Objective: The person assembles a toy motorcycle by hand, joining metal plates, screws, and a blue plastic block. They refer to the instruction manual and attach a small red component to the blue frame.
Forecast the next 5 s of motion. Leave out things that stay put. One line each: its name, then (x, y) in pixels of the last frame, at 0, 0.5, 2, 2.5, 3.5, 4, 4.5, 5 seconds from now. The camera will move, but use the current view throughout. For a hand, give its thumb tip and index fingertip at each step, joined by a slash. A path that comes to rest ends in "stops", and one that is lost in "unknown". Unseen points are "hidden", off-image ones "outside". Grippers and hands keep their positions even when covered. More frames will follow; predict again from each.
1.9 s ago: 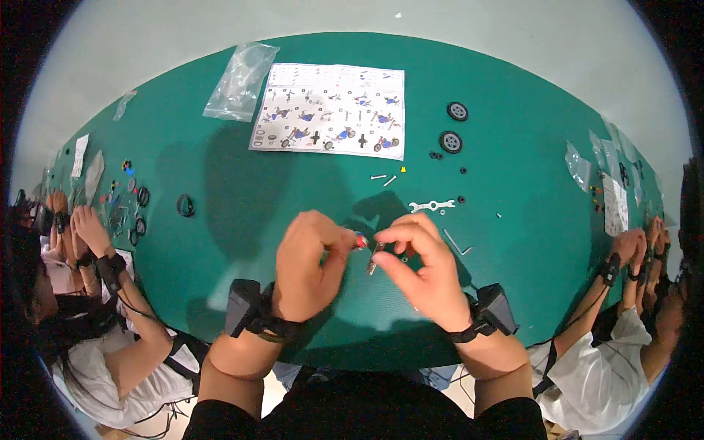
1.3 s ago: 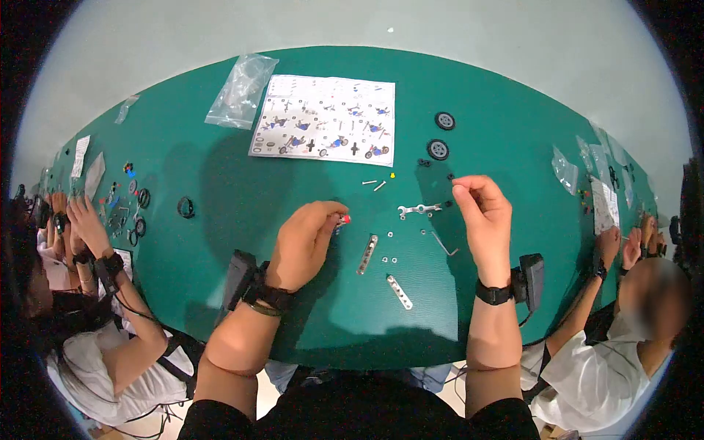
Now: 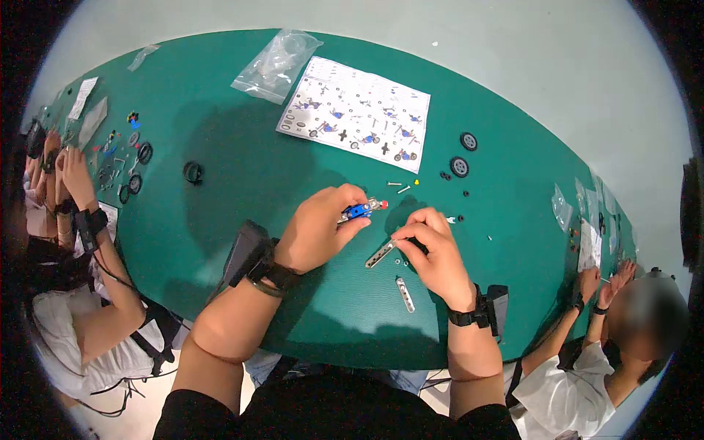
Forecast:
blue and metal motorcycle frame with red tip: (359, 211) (371, 220) (381, 266) (385, 272) (374, 279) (376, 265) stops
perforated metal strip: (381, 254) (398, 251) (396, 265) (398, 264) (393, 272) (406, 272) (414, 264) (418, 265)
left hand: (363, 224)/(359, 202) (377, 237)/(370, 211) (391, 263)/(399, 253) (392, 265)/(403, 251) (399, 267)/(397, 264) (383, 265)/(383, 253) (390, 275)/(391, 261) (392, 277)/(394, 263)
right hand: (400, 244)/(400, 238) (414, 244)/(412, 238) (413, 255)/(416, 247) (418, 249)/(421, 242) (410, 262)/(408, 251) (405, 275)/(409, 243) (412, 271)/(423, 252) (412, 273)/(418, 255)

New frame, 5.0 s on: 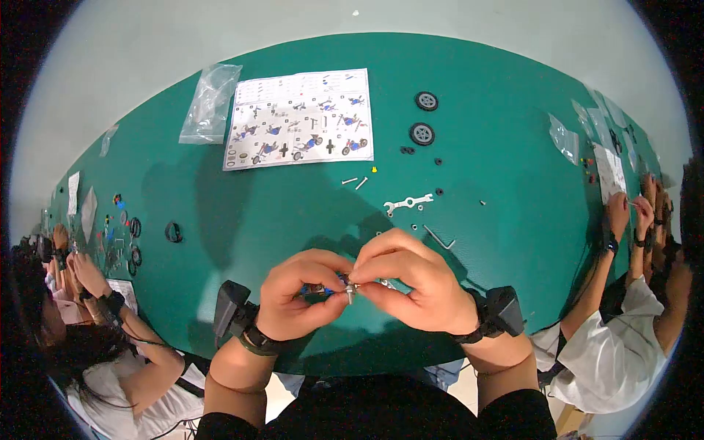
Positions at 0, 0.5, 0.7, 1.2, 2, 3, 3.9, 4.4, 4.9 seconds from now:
blue and metal motorcycle frame with red tip: (322, 288) (346, 275) (342, 274) (306, 248) (331, 245) (357, 251) (339, 254) (332, 249) (331, 251)
perforated metal strip: (350, 293) (358, 287) (353, 286) (320, 244) (345, 246) (362, 260) (364, 261) (362, 249) (364, 250)
left hand: (348, 298)/(339, 287) (348, 286)/(344, 281) (342, 284)/(337, 282) (321, 251)/(310, 246) (335, 252)/(333, 241) (352, 264)/(347, 255) (356, 263)/(351, 252) stops
right hand: (363, 292)/(355, 277) (366, 283)/(357, 270) (364, 287)/(353, 275) (388, 240)/(387, 229) (390, 268)/(390, 259) (367, 257)/(371, 251) (366, 254)/(366, 249) (362, 261)/(352, 241) (365, 255)/(358, 241)

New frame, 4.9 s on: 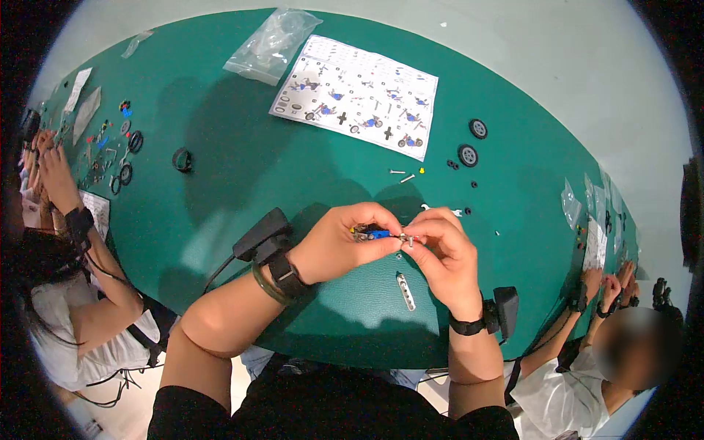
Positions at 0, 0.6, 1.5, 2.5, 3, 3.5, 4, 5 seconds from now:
blue and metal motorcycle frame with red tip: (375, 233) (373, 235) (370, 239) (376, 239) (378, 241) (383, 252) (379, 248) (362, 216)
perforated metal strip: (409, 242) (410, 244) (408, 248) (398, 245) (401, 243) (403, 240) (398, 257) (380, 218)
left hand: (396, 247)/(398, 237) (392, 243)/(395, 237) (387, 249)/(391, 240) (393, 248)/(395, 235) (393, 248)/(397, 236) (394, 248)/(397, 237) (391, 249)/(392, 237) (368, 210)/(369, 199)
right hand: (406, 246)/(407, 231) (405, 249)/(407, 234) (403, 251)/(405, 237) (403, 247)/(406, 233) (406, 247)/(409, 232) (406, 246)/(408, 229) (406, 246)/(411, 225) (437, 262)/(442, 254)

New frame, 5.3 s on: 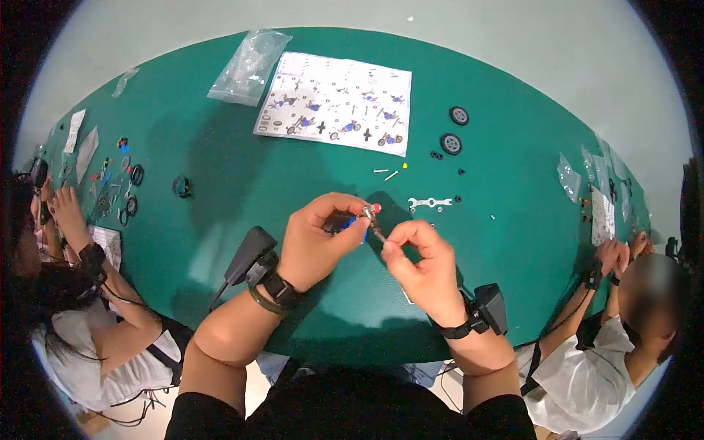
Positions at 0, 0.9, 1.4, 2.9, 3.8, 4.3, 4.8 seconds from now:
blue and metal motorcycle frame with red tip: (352, 222) (355, 227) (365, 227) (381, 230) (380, 225) (382, 223) (379, 218)
perforated metal strip: (376, 229) (379, 229) (379, 233) (380, 243) (383, 234) (390, 229) (389, 229)
left hand: (363, 225)/(363, 213) (367, 231)/(368, 216) (367, 233)/(373, 220) (372, 240)/(380, 227) (373, 237)/(379, 223) stops
right hand: (384, 250)/(393, 244) (384, 247)/(391, 242) (385, 247)/(391, 245) (378, 249)/(387, 249) (386, 241)/(392, 241) (396, 234)/(398, 232) (398, 233)/(401, 229)

